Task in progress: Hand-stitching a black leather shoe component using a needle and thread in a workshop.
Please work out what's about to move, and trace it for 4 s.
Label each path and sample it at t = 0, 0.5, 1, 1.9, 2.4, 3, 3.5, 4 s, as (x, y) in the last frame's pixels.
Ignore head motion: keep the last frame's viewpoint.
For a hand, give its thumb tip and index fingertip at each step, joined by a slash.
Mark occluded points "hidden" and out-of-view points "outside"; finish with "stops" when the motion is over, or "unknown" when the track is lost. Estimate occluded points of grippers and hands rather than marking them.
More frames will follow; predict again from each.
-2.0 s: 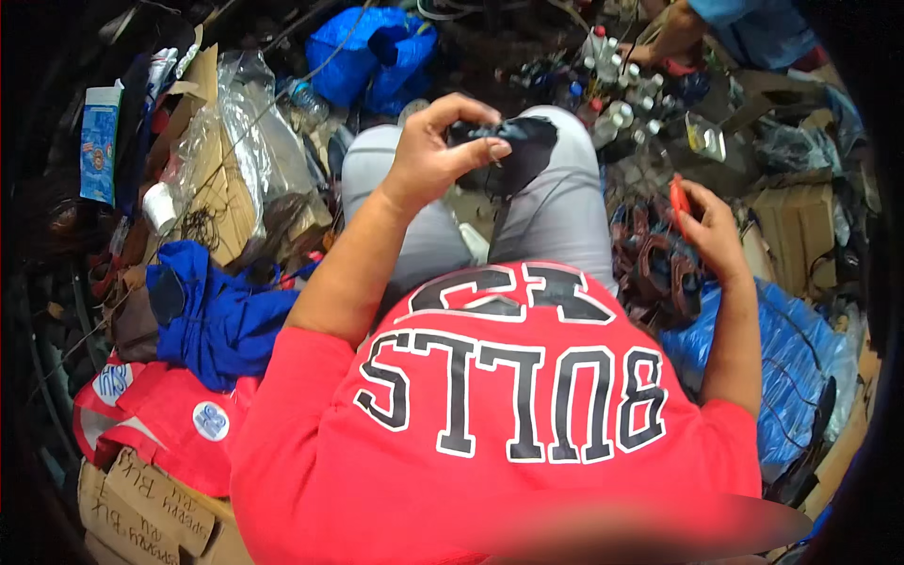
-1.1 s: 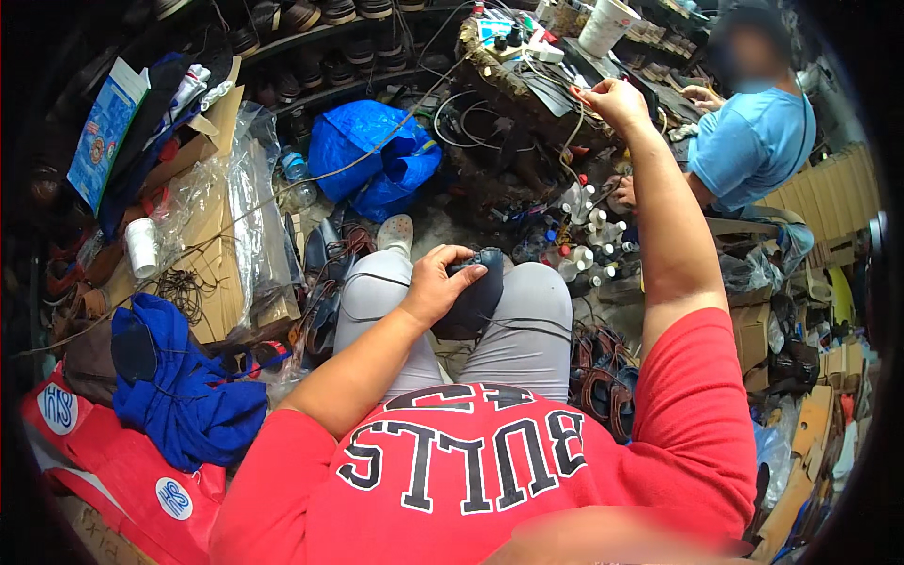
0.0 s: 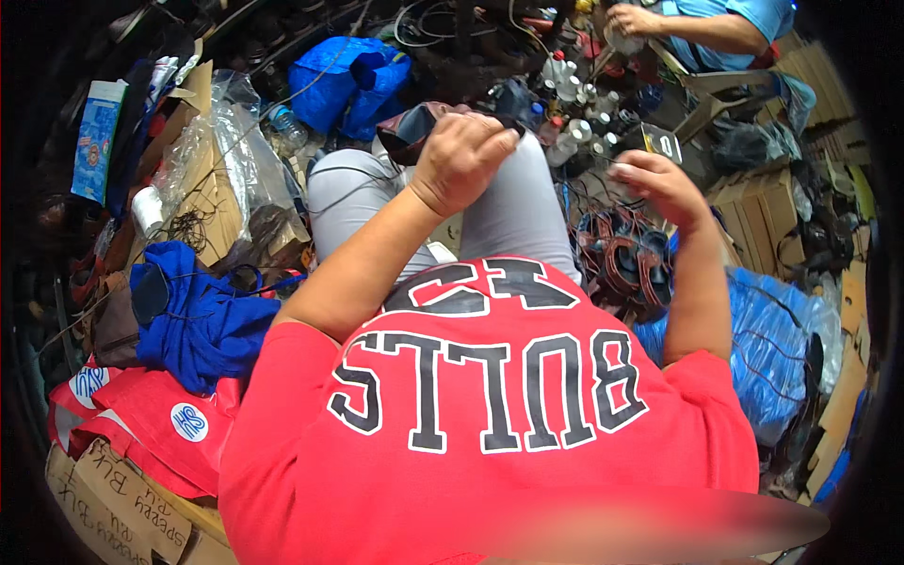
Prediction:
black leather shoe: (424, 134) (481, 165) (484, 166) (485, 194) (491, 185) (493, 184) (512, 173) (479, 184)
black thread with needles: (346, 169) (355, 177) (527, 173) hidden hidden (431, 215) (514, 242) (499, 239)
left hand: (510, 154)/(515, 142) (527, 213)/(538, 190) (515, 211)/(511, 184) unknown
right hand: (616, 173)/(607, 178) (552, 174)/(558, 150) (545, 175)/(550, 177) (521, 158)/(540, 174) (504, 162)/(526, 172) (506, 163)/(523, 175) (526, 163)/(538, 171) (498, 188)/(524, 200)

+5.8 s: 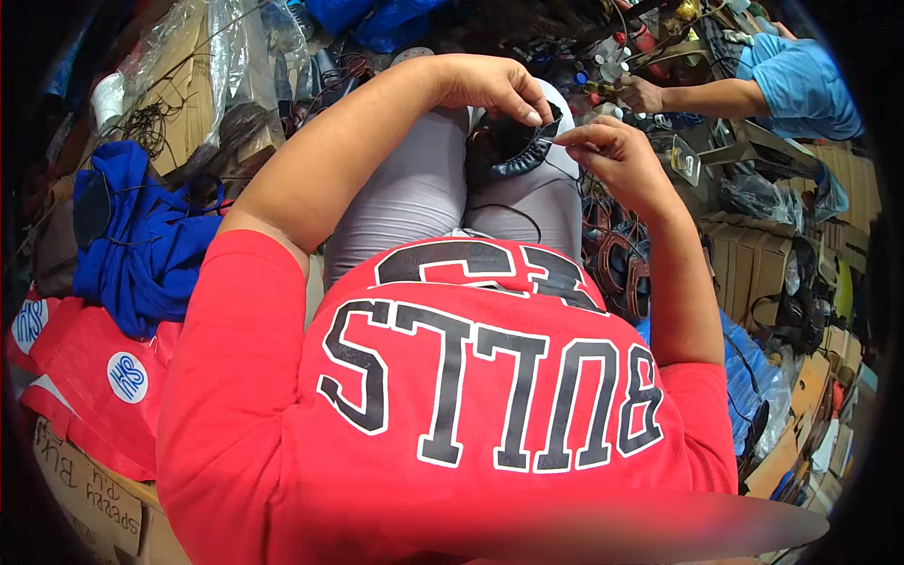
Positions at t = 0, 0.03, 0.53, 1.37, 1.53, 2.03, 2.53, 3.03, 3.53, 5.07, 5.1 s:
black thread with needles: (548, 140) (547, 140) (534, 139) (505, 155) (501, 150) (519, 144) (535, 143) (532, 139) (539, 148) (468, 126) (460, 122)
left hand: (539, 131)/(547, 126) (539, 131)/(547, 127) (521, 116)/(544, 107) (494, 142)/(506, 135) (482, 143)/(494, 136) (505, 131)/(517, 128) (512, 133)/(522, 133) (498, 140)/(514, 128) (520, 147)/(523, 133) (392, 118)/(397, 112) (365, 115)/(371, 107)
right hand: (570, 152)/(560, 143) (568, 153)/(558, 143) (555, 153)/(551, 139) (569, 174)/(551, 147) (568, 181)/(550, 152) (575, 170)/(552, 146) (584, 165)/(552, 145) (561, 165)/(548, 142) (549, 153)/(543, 138) (613, 156)/(612, 157) (626, 161)/(626, 161)

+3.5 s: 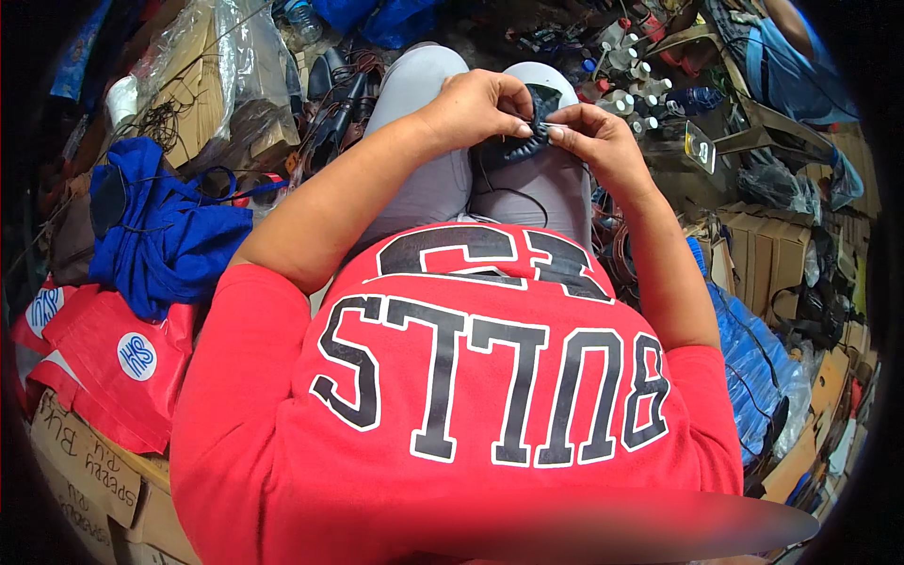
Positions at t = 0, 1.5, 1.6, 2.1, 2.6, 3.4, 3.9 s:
black thread with needles: (541, 130) (469, 110) (461, 107) (527, 181) (569, 142) (568, 133) (552, 120)
left hand: (522, 130)/(525, 117) (393, 106)/(399, 100) (367, 104)/(373, 97) (446, 104)/(455, 134) (68, 116)/(64, 112) (365, 54)/(367, 38) (533, 123)/(529, 107)
right hand: (551, 134)/(545, 120) (618, 136)/(617, 137) (632, 141)/(632, 141) (555, 139)/(550, 137) (746, 280)/(753, 267) (635, 155)/(625, 143) (574, 113)/(567, 107)

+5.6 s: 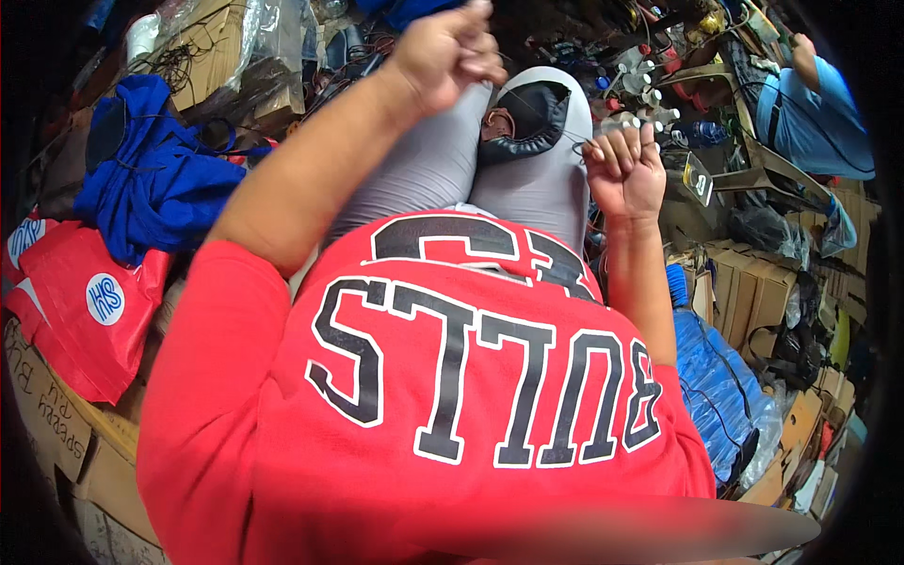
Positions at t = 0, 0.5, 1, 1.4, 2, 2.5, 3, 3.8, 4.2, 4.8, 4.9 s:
black thread with needles: (573, 140) (578, 144) (586, 155) (570, 131) (567, 130) (565, 129) (553, 99) (519, 111) (545, 118) (547, 123) (550, 125)
left hand: (476, 0)/(456, 34) (484, 40)/(495, 26) (563, 120)/(559, 107) (560, 119)/(568, 115) (559, 117)/(569, 114) (541, 107)/(545, 94) (497, 101)/(515, 86) (470, 115)/(493, 106) (503, 112)/(524, 107) (516, 120)/(533, 116) (515, 127)/(532, 122)
right hand: (650, 123)/(641, 159) (645, 142)/(633, 136) (625, 159)/(632, 173) (588, 149)/(580, 132) (583, 138)/(574, 125) (571, 145)/(574, 137) (576, 133)/(580, 104) (574, 140)/(565, 126) (587, 135)/(565, 123) (573, 140)/(560, 126) (569, 146)/(557, 130)

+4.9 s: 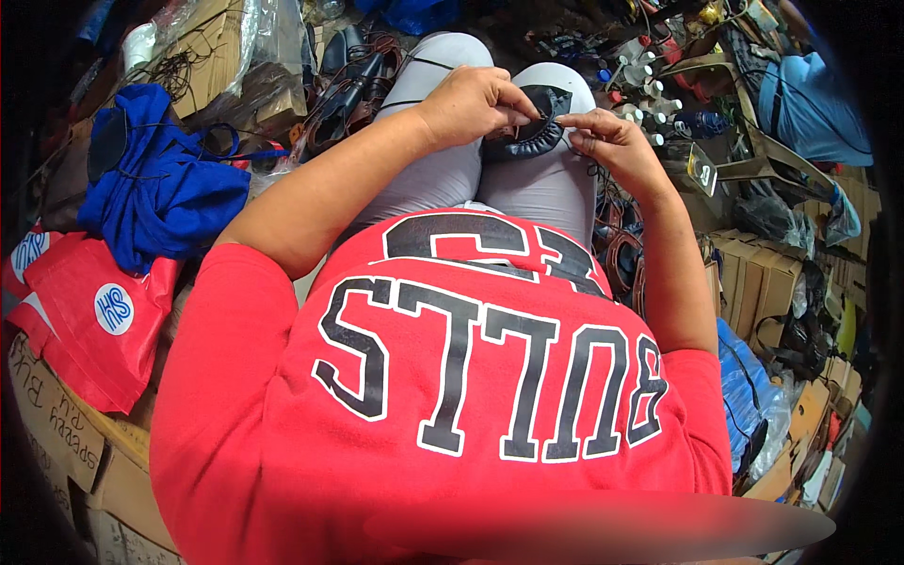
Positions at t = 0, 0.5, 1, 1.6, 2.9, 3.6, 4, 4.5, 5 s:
black thread with needles: (551, 119) (554, 119) (555, 119) (592, 116) (568, 119) (558, 120) (584, 123) (569, 117) (566, 126)
left hand: (516, 122)/(533, 116) (527, 119)/(541, 106) (521, 118)/(515, 109) (526, 111)/(530, 112) (206, 35)/(214, 20) (463, 87)/(450, 91) (492, 70)/(506, 38) (550, 116)/(546, 104) (549, 117)/(556, 114)
right hand: (571, 139)/(559, 124) (562, 130)/(557, 115) (570, 125)/(572, 122) (644, 109)/(642, 106) (686, 191)/(681, 174) (598, 138)/(598, 152) (627, 139)/(618, 113) (583, 116)/(579, 110) (583, 140)/(574, 130)

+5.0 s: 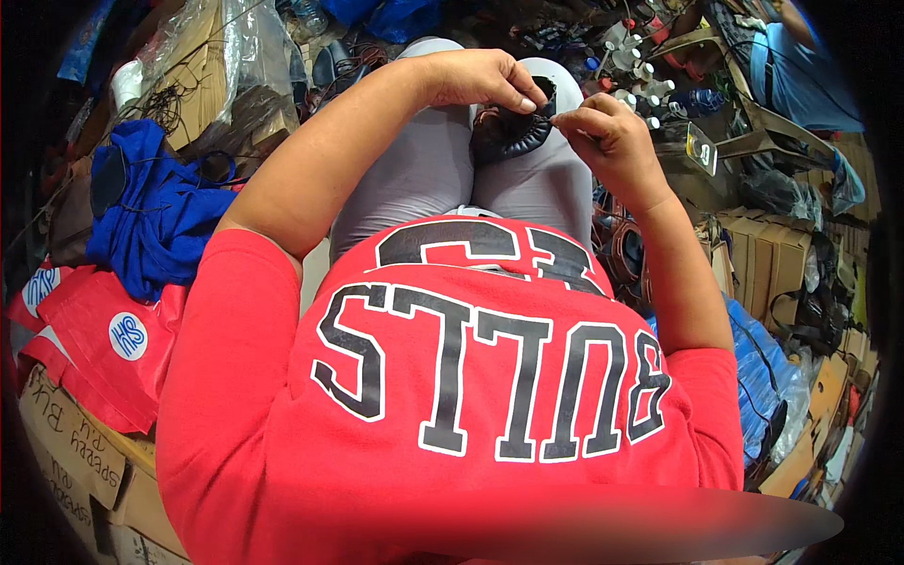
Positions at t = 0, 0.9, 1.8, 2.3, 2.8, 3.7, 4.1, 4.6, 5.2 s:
black thread with needles: (552, 120) (571, 100) (552, 115) (574, 139) (565, 126) (562, 119) stops
left hand: (534, 113)/(542, 109) (445, 32)/(437, 67) (544, 102)/(535, 82) (554, 106)/(553, 101) (541, 109)/(552, 104) (542, 107)/(553, 103) (538, 112)/(553, 105) stops
right hand: (571, 132)/(560, 123) (610, 82)/(593, 85) (550, 124)/(567, 129) (597, 144)/(589, 128) (579, 130)/(572, 122) (575, 126)/(571, 117) (579, 126)/(563, 116) (574, 132)/(560, 118) (575, 140)/(560, 122)

